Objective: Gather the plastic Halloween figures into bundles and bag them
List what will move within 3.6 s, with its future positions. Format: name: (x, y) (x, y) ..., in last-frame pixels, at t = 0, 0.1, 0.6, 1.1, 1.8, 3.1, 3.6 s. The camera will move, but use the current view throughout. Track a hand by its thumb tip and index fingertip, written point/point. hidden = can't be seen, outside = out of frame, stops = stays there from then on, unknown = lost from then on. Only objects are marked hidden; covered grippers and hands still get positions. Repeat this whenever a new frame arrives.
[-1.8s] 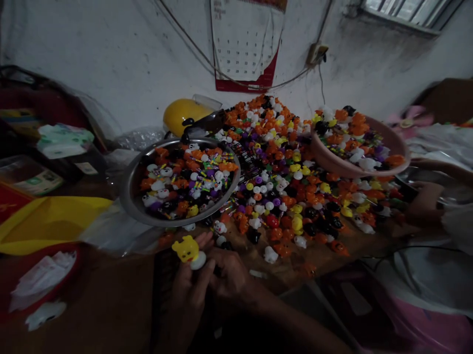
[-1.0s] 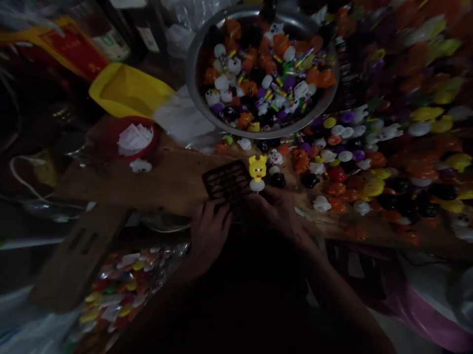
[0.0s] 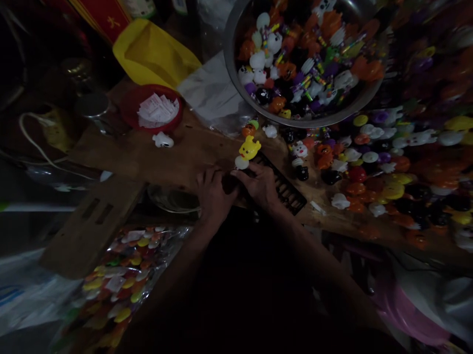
yellow figure stick with white collar: (248, 150) (251, 152) (229, 168) (222, 165) (219, 171) (219, 177) (217, 176)
black plastic grid rack: (275, 185) (275, 185) (271, 187) (264, 189) (265, 190) (260, 188) (258, 186)
black figure stick with white collar: (300, 172) (300, 172) (300, 172) (290, 164) (273, 149) (270, 162) (271, 157)
right hand: (231, 170)/(231, 171) (234, 170)/(233, 172) (224, 180)/(230, 184) unknown

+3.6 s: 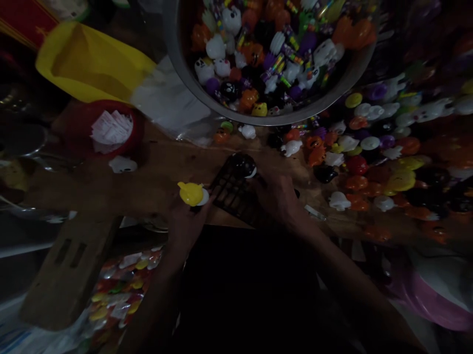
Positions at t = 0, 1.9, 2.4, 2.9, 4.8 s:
black figure stick with white collar: (245, 166) (200, 181) stops
left hand: (212, 196)/(207, 194) (228, 185)/(228, 164) unknown
right hand: (252, 181)/(246, 182) (291, 153)/(283, 152) (300, 136)/(289, 121) (324, 135)/(310, 131) (213, 172)/(210, 167)

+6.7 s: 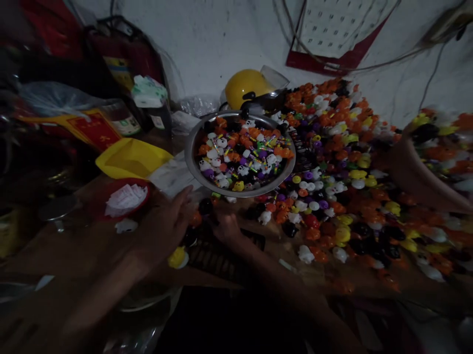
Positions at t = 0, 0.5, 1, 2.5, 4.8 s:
white figure stick with red collar: hidden hidden hidden (155, 302) (206, 234)
left hand: (192, 204)/(193, 188) (232, 173)/(223, 172) unknown
right hand: (207, 222)/(201, 221) (252, 163)/(251, 164) (248, 161)/(244, 160) (196, 267)/(196, 265) (200, 254)/(198, 250)

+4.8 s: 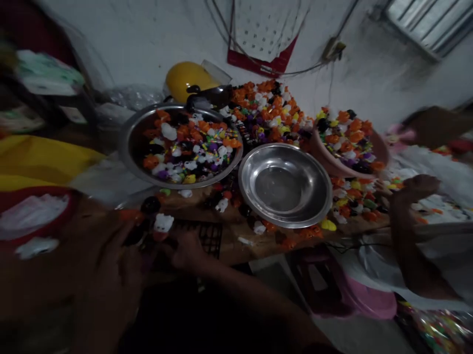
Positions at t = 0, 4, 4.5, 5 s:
white figure stick with red collar: (163, 225) hidden (199, 213) (199, 213)
empty steel bowl: (285, 185) hidden (345, 300) outside

